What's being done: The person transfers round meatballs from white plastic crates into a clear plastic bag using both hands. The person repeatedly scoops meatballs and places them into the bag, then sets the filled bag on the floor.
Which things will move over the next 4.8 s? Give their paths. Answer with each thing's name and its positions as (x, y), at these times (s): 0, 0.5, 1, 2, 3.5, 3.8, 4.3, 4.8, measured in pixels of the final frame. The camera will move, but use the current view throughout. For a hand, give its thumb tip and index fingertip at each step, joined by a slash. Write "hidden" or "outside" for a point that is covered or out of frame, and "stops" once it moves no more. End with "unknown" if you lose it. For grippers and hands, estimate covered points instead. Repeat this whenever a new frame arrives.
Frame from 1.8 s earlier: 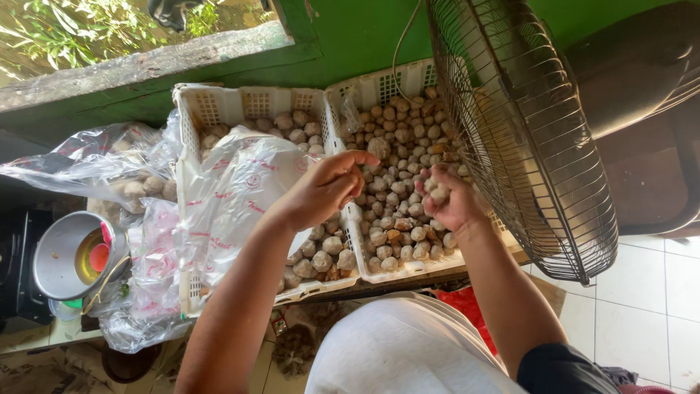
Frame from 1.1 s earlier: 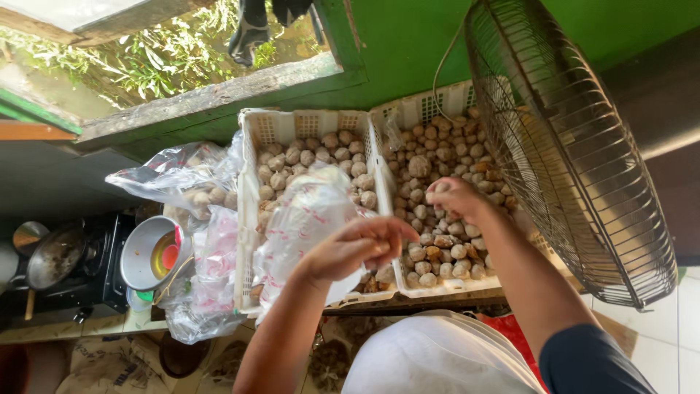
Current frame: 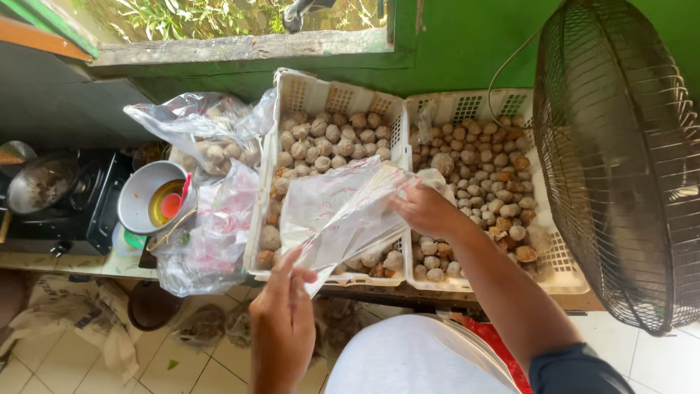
clear plastic bag with red print: (341, 217) (369, 211) (358, 206) (355, 202) (361, 199) stops
handful of small meatballs: hidden hidden hidden hidden (473, 207) (437, 220) (445, 218) (454, 217)
left hand: (297, 281)/(295, 246) (335, 256)/(321, 210) (327, 251)/(313, 202) (342, 261)/(328, 213) (350, 247)/(339, 197) (352, 249)/(342, 197) stops
right hand: (392, 196)/(403, 208) (413, 201)/(419, 172) (472, 220)/(468, 217) (465, 193)/(468, 181) (492, 185)/(473, 187) (441, 229)/(438, 219) (431, 242)/(419, 219) (447, 213)/(440, 209)

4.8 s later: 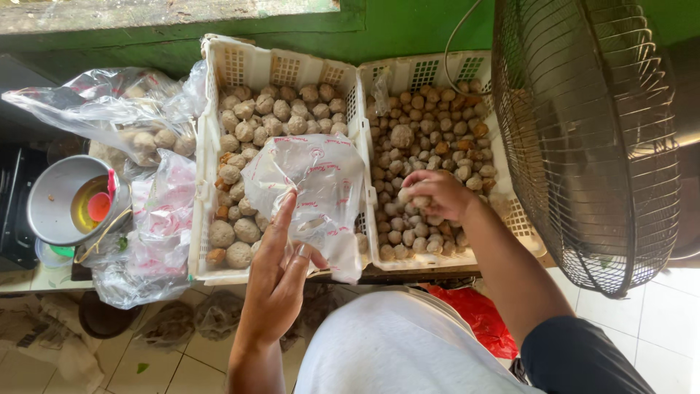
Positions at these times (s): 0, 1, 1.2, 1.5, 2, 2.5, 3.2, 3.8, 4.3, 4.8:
clear plastic bag with red print: (308, 195) (285, 200) (283, 196) (312, 196) (304, 190) (302, 194) (307, 192) (292, 192) (295, 196) (304, 191)
handful of small meatballs: (416, 197) (339, 251) (309, 209) hidden hidden hidden hidden hidden hidden hidden
handful of small meatballs: hidden hidden hidden hidden hidden hidden (433, 187) (299, 218) hidden hidden
left hand: (303, 252)/(289, 196) (284, 252)/(275, 201) (271, 259)/(264, 205) (273, 257)/(256, 196) (296, 238)/(269, 182) (275, 247)/(248, 203) (285, 250)/(265, 204) (277, 268)/(263, 213) (259, 265)/(246, 209) (273, 256)/(263, 201)
right hand: (408, 194)/(401, 190) (357, 244)/(326, 229) (299, 194)/(292, 185) (336, 150)/(338, 147) (387, 213)/(380, 179) (404, 231)/(383, 203) (450, 167)/(420, 162) (293, 194)/(282, 208) (403, 205)/(401, 194) (400, 255)/(396, 221)

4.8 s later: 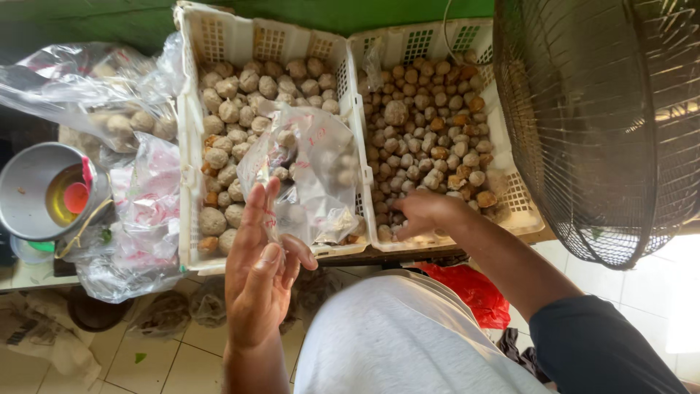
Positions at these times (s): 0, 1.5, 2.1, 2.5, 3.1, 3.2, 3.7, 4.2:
clear plastic bag with red print: (301, 175) (306, 176) (278, 175) (280, 182) (299, 178) (303, 177) (305, 173) (300, 172)
handful of small meatballs: hidden (424, 169) (293, 192) hidden hidden hidden hidden hidden
left hand: (270, 245)/(257, 187) (270, 241)/(254, 184) (245, 250)/(238, 192) (227, 242)/(219, 184) (241, 244)/(236, 180) (246, 243)/(238, 182) (237, 240)/(231, 180) (233, 241)/(228, 183)
right hand: (400, 241)/(395, 206) (441, 146)/(415, 140) (292, 161)/(272, 165) (374, 154)/(370, 149) (376, 236)/(382, 209) (378, 244)/(375, 222) (384, 238)/(383, 228) (444, 153)/(416, 157)

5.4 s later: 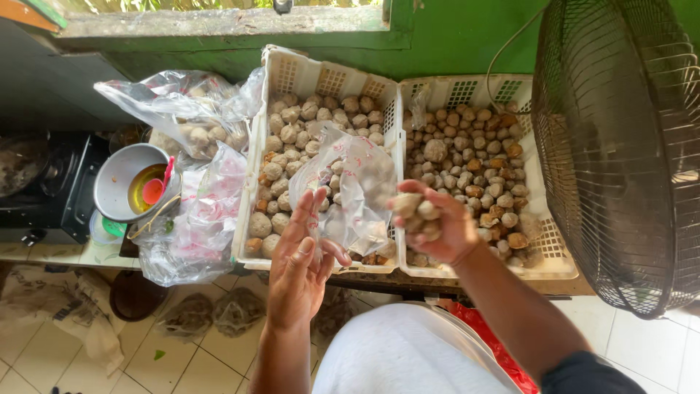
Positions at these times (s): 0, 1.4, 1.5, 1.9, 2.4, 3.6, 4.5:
clear plastic bag with red print: (343, 190) (360, 188) (358, 186) (359, 190) (361, 186) (350, 197) (360, 193)
handful of small meatballs: hidden hidden hidden (469, 200) (462, 216) hidden hidden
left hand: (309, 238)/(311, 193) (299, 245)/(300, 196) (298, 246)/(298, 196) (301, 244)/(302, 195) (307, 240)/(309, 191) (300, 246)/(304, 198) (295, 254)/(297, 204)
right hand: (427, 194)/(405, 190) (421, 225)/(419, 208) (424, 230)/(422, 214) (484, 187)/(461, 176) (459, 222)/(457, 221) (353, 158)/(349, 157) (465, 209)/(461, 199)

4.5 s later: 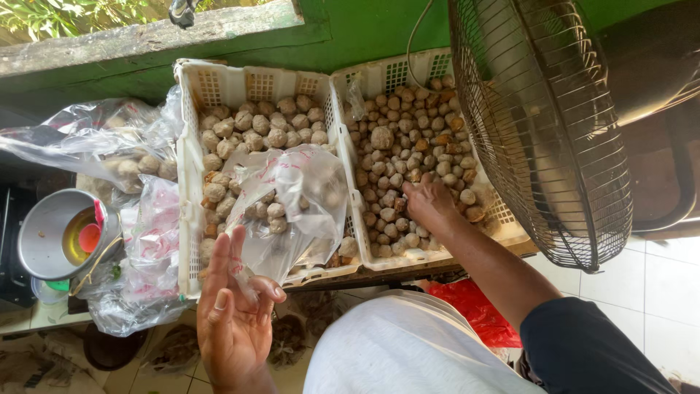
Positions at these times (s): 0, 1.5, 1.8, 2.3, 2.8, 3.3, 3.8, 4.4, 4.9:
clear plastic bag with red print: (289, 210) (290, 208) (280, 215) (279, 221) (283, 208) (281, 210) (283, 207) (285, 204) (279, 212)
handful of small meatballs: hidden (422, 176) (394, 206) hidden hidden hidden hidden hidden hidden
handful of small meatballs: hidden hidden hidden hidden hidden hidden (422, 176) (403, 192) (386, 206)
right hand: (418, 195)/(413, 186) (436, 159)/(416, 157) (412, 180)/(383, 183) (269, 215)/(272, 191) (423, 183)/(436, 159) (437, 183)/(430, 157) (442, 155)/(418, 159) (412, 187)/(405, 177) (389, 188)/(368, 192)

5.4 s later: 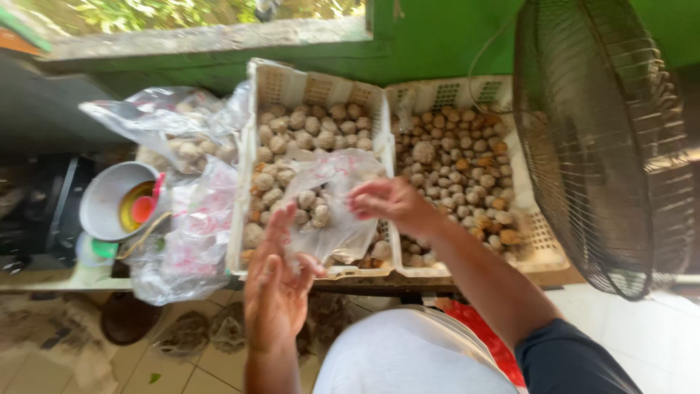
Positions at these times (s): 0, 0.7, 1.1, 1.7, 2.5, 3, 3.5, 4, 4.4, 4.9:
clear plastic bag with red print: (332, 206) (341, 193) (342, 189) (344, 194) (346, 190) (350, 193) (348, 199) (349, 196) (344, 190) (332, 192)
handful of small meatballs: hidden hidden hidden (467, 187) (455, 214) (459, 208) (463, 200) (467, 192) (464, 210) (343, 231)
left hand: (274, 259)/(278, 212) (270, 259)/(276, 209) (269, 257)/(276, 208) (275, 258)/(277, 210) (277, 253)/(284, 206) (282, 252)/(293, 204) (283, 253)/(294, 206) (280, 248)/(288, 203) (284, 244)/(289, 201) (281, 254)/(287, 209)
right hand: (363, 198)/(354, 199) (442, 169)/(473, 141) (436, 197)/(442, 183) (475, 168)/(450, 165) (458, 220)/(456, 216) (446, 240)/(432, 224) (446, 247)/(422, 230) (480, 179)/(460, 177) (477, 192)/(459, 191) (347, 215)/(323, 216)

